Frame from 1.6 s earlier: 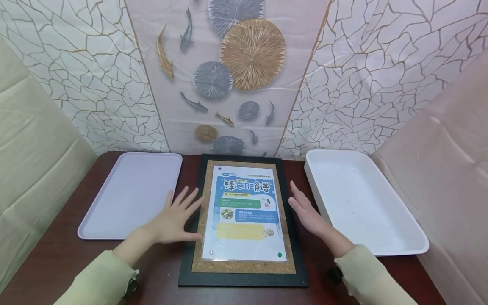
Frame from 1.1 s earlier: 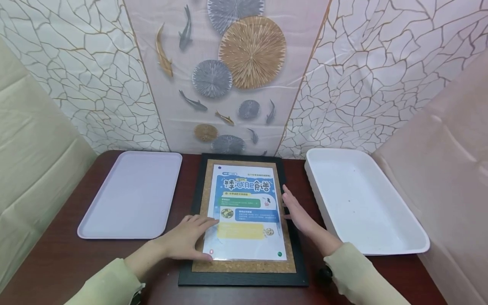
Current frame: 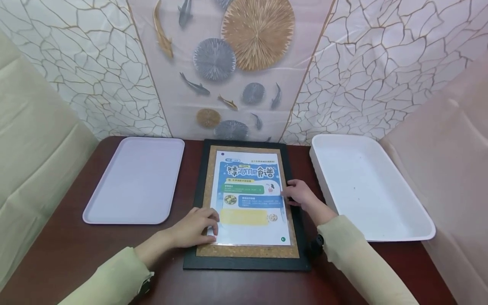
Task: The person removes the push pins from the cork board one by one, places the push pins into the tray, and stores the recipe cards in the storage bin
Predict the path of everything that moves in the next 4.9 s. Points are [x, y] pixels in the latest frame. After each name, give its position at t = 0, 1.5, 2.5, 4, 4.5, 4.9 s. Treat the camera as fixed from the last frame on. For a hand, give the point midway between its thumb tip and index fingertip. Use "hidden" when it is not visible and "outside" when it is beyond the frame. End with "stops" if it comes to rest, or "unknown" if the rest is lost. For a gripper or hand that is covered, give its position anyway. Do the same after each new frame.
left hand: [221, 236] [214, 225] [163, 169] [204, 149] [228, 154] [228, 155]

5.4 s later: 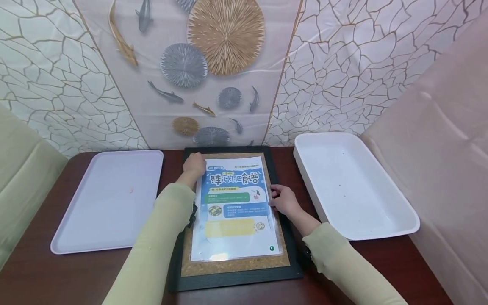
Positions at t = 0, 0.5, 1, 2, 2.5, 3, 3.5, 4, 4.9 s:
left hand: [209, 161] [213, 162] [198, 162] [152, 180] [150, 186] [150, 188] [182, 182] [249, 218] [275, 244]

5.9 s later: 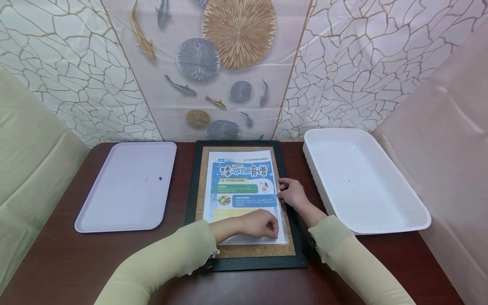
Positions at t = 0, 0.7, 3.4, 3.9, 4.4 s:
stack of recipe cards: [243, 195] [243, 195] [382, 171] hidden hidden
left hand: [280, 236] [226, 191] [178, 183] [178, 183] [171, 182]
right hand: [284, 185] [282, 186] [433, 156] unknown

